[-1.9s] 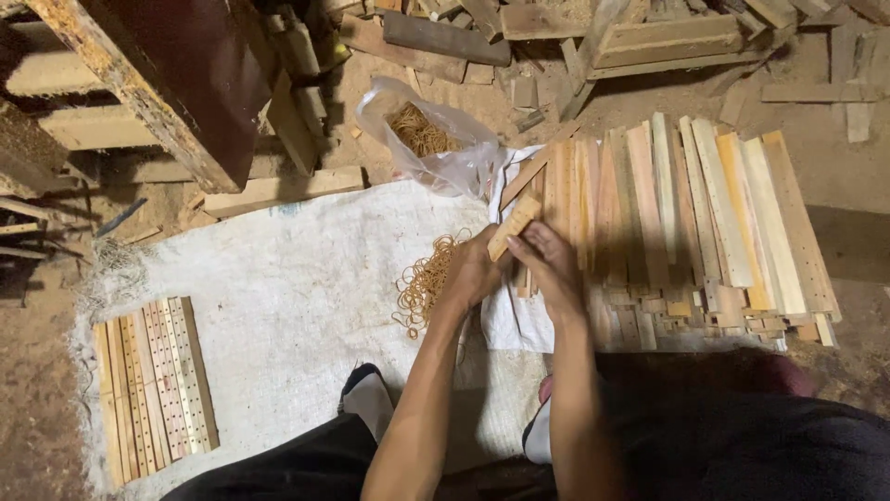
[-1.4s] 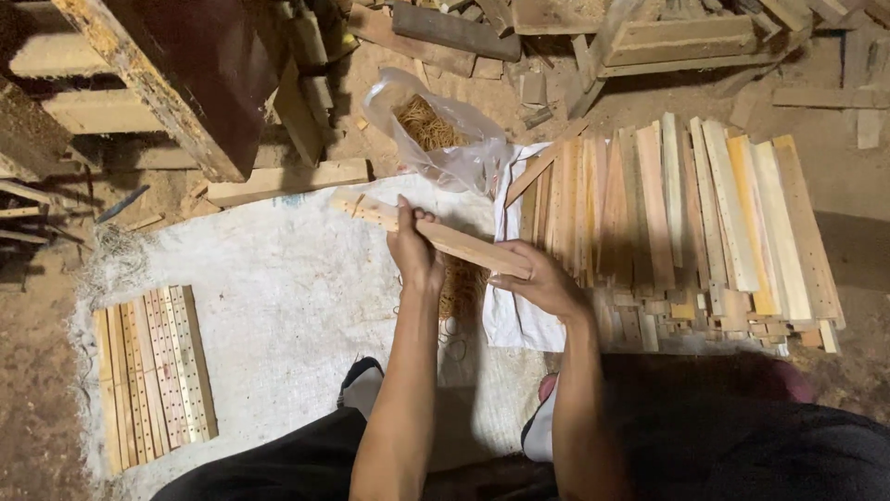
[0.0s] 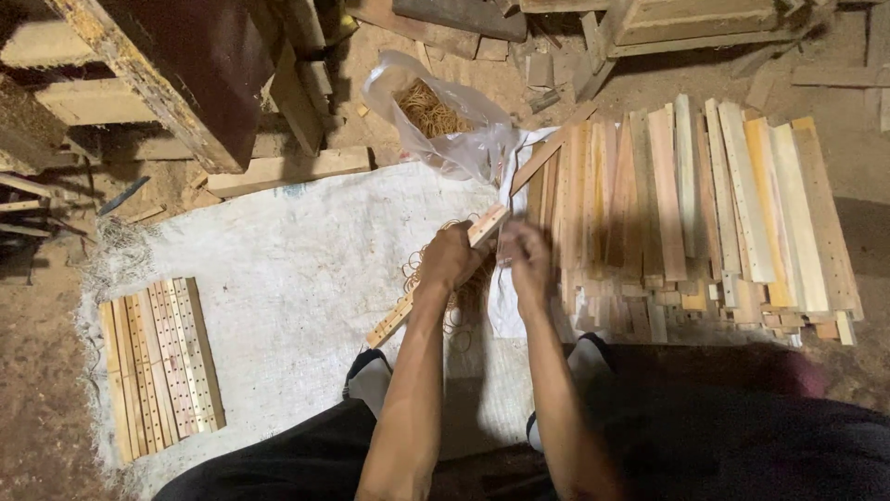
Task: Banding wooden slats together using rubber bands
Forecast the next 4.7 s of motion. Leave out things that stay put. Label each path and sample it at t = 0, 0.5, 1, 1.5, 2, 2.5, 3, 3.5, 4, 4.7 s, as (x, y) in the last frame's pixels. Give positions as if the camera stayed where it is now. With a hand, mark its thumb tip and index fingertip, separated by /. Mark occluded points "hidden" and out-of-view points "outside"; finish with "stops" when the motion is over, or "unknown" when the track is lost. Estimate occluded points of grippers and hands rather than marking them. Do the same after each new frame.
bundle of drilled wooden slats: (437, 276) (431, 283) (432, 280) (444, 279) (443, 271) (456, 232) (483, 252) (477, 263) (516, 246) (531, 246)
tan rubber band: hidden hidden (486, 264) (507, 238) (511, 234) (488, 216) (526, 206) (540, 231) (544, 213) (556, 211)
left hand: (486, 249)/(475, 237) (478, 256)/(466, 249) (479, 258)/(468, 245) (495, 270)/(495, 259) (491, 262)/(489, 254) (486, 235)/(482, 218) (524, 233)/(518, 229) (522, 254)/(519, 245) (537, 255)/(530, 231) (547, 263)/(541, 230)
right hand: (512, 235)/(513, 221) (478, 295)/(478, 296) (499, 265)/(491, 257) (517, 231)/(512, 226) (519, 251)/(522, 248) (513, 251)/(514, 263) (551, 218)/(558, 193) (533, 233)/(547, 211) (540, 218)/(575, 187) (554, 222)/(562, 218)

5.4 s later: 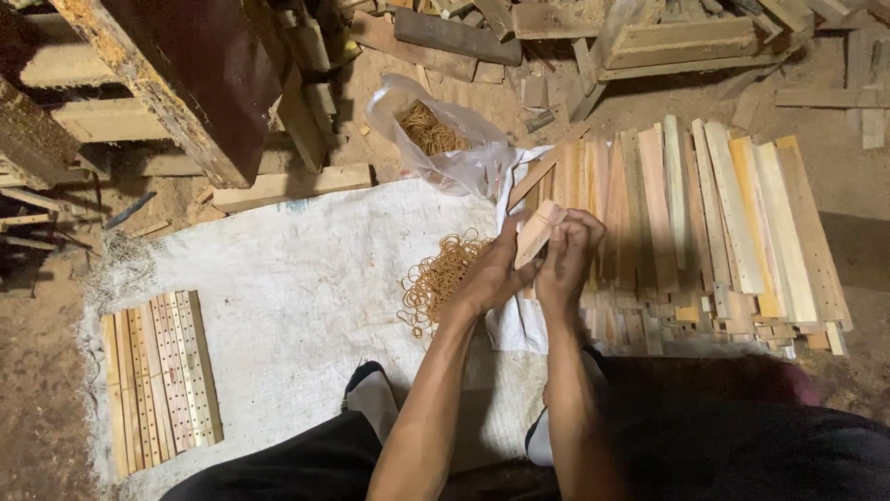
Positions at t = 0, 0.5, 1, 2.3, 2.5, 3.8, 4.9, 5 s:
bundle of drilled wooden slats: (523, 256) (508, 251) (528, 263) (511, 247) (496, 259) (291, 369) (125, 381) (125, 382)
tan rubber band: (545, 220) (521, 221) (545, 225) (592, 218) (570, 223) hidden hidden hidden
left hand: (542, 271)/(535, 219) (532, 256)/(522, 215) (550, 265)/(541, 236) (508, 267)/(494, 254) (453, 290)/(443, 279) (228, 444)/(213, 436) (75, 462)/(51, 466) (76, 462)/(44, 469)
right hand: (557, 227)/(557, 233) (531, 230)/(531, 234) (560, 224)/(558, 230) (611, 219)/(613, 204) (588, 216)/(593, 209) (227, 347)/(219, 328) (61, 412)/(78, 372) (61, 411)/(79, 373)

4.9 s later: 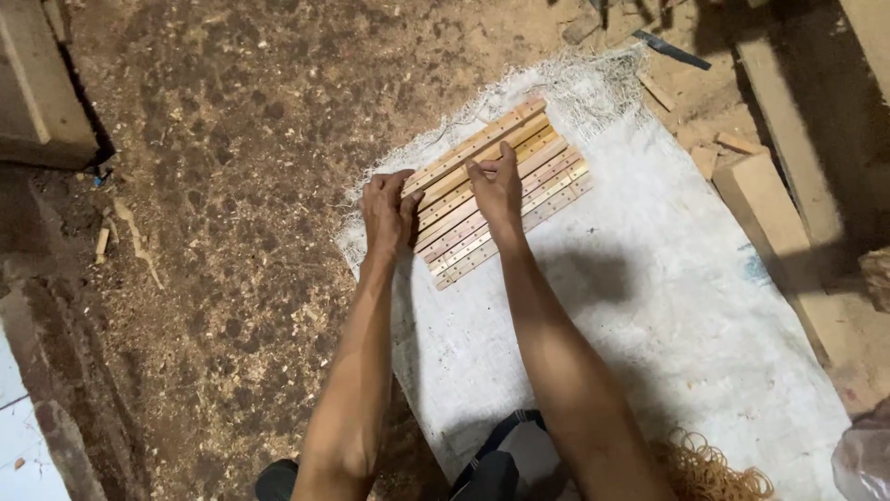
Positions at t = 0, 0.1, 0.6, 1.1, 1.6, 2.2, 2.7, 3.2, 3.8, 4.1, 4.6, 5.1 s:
left hand: (423, 194)/(414, 175) (424, 197)/(412, 173) (494, 220)/(506, 190) (797, 461)/(821, 443) outside outside outside outside outside outside outside outside
right hand: (469, 164)/(504, 145) (472, 167)/(505, 149) (519, 213)/(537, 197) (766, 468)/(783, 454) outside outside outside outside outside outside outside outside

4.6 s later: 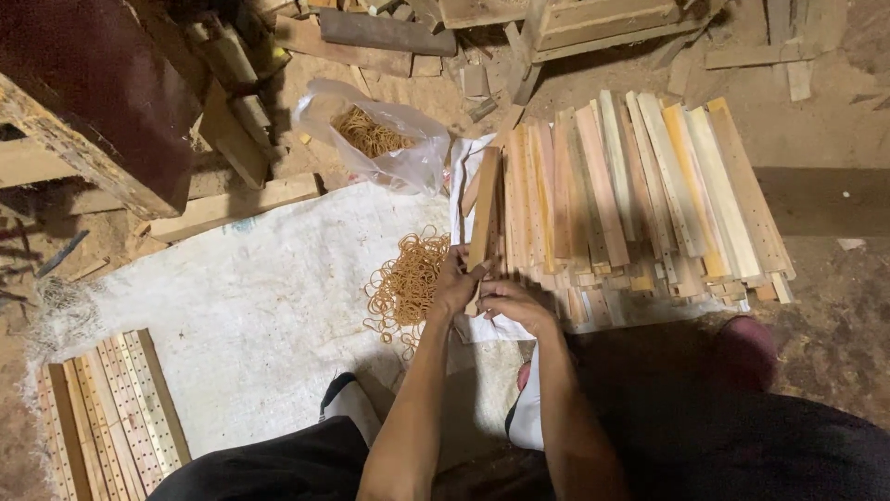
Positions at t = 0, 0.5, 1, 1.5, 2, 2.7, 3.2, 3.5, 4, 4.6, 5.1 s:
bundle of drilled wooden slats: (483, 225) (456, 226) (447, 221) (443, 226) (445, 221) (439, 220) (449, 214) (462, 192) (461, 202) (452, 199) (452, 201)
pinkish wooden slat: (496, 150) (496, 150) (496, 150) (496, 150) (496, 150) (463, 178) (478, 219) (476, 203) (467, 200) (455, 197) (455, 200)
left hand: (492, 263)/(476, 250) (467, 255)/(463, 250) (460, 256)/(456, 252) (456, 261)/(450, 259) (459, 262)/(449, 256) (454, 254)/(446, 250) (463, 250)/(460, 252) (470, 240)/(463, 231) (473, 242)/(466, 225) stops
right hand: (480, 306)/(470, 292) (477, 264)/(474, 250) (458, 230)/(456, 208) (469, 241)/(489, 225) (458, 223)/(457, 206) (458, 229)/(474, 193) (484, 258)/(494, 257) (491, 259)/(493, 243) (469, 270)/(478, 239) (466, 271)/(473, 238) (471, 272)/(476, 249)

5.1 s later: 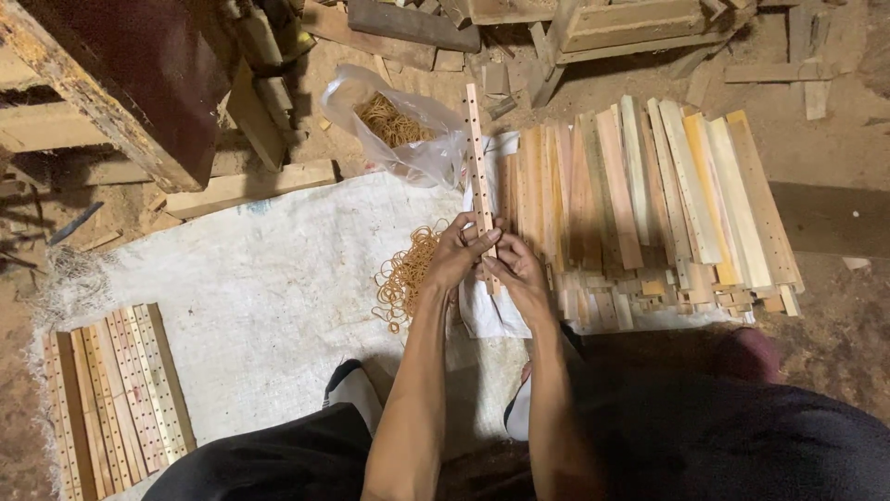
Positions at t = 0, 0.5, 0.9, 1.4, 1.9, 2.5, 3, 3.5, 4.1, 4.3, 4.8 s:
bundle of drilled wooden slats: (477, 189) (479, 189) (427, 187) (429, 247) (435, 295) (404, 300) (383, 315) (390, 311) (399, 306) (395, 308) (419, 257)
pinkish wooden slat: (481, 188) (483, 188) (429, 188) (428, 246) (432, 292) (398, 294) (373, 304) (379, 303) (389, 304) (384, 306) (408, 255)
tan rubber band: hidden hidden hidden hidden hidden hidden (454, 293) (456, 267) (465, 250) (457, 258) (442, 240)
left hand: (498, 234)/(487, 218) (496, 236)/(487, 222) (472, 209)/(459, 201) (496, 249)/(495, 220) (484, 272)/(479, 264) (451, 265)/(448, 256) (433, 275)/(427, 274) (441, 280)/(439, 276) (453, 292)/(455, 282) (450, 290)/(451, 278) (446, 255)/(445, 248)
right hand: (490, 259)/(497, 238) (491, 255)/(498, 240) (490, 251)/(498, 231) (509, 240)/(512, 231) (491, 236)/(501, 217) (472, 233)/(473, 216) (448, 299)/(450, 291) (454, 266)/(455, 262) (470, 249)/(468, 248) (462, 258)/(459, 257) (451, 258)/(454, 273)

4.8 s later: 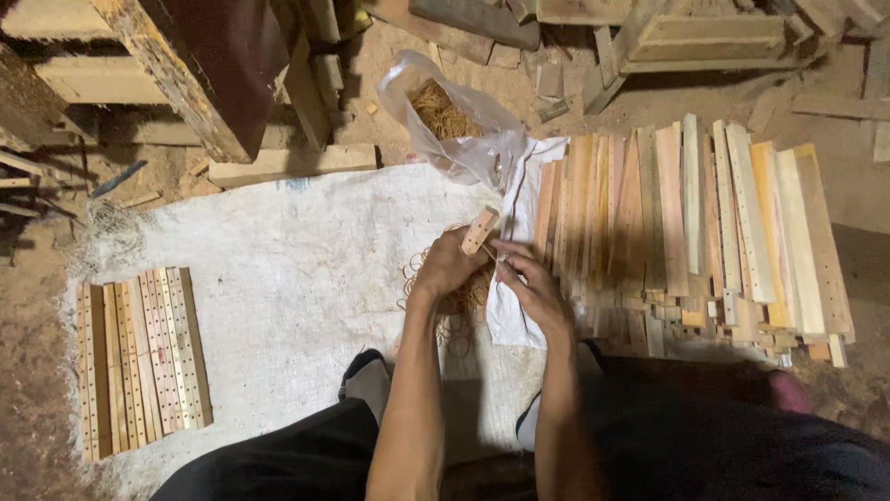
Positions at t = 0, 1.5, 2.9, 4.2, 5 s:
bundle of drilled wooden slats: (459, 257) (515, 184) (525, 213) (513, 201) (534, 168)
pinkish wooden slat: (459, 257) (515, 184) (525, 213) (513, 201) (534, 168)
tan rubber band: (488, 244) (575, 145) (549, 105) (531, 146) (572, 110)
left hand: (488, 259)/(486, 251) (510, 220)/(498, 187) (551, 211)/(534, 222) (544, 213)/(512, 219) (532, 226)/(512, 220)
right hand: (496, 263)/(496, 279) (585, 142)/(576, 113) (570, 96)/(564, 99) (551, 148)/(552, 165) (603, 129)/(587, 132)

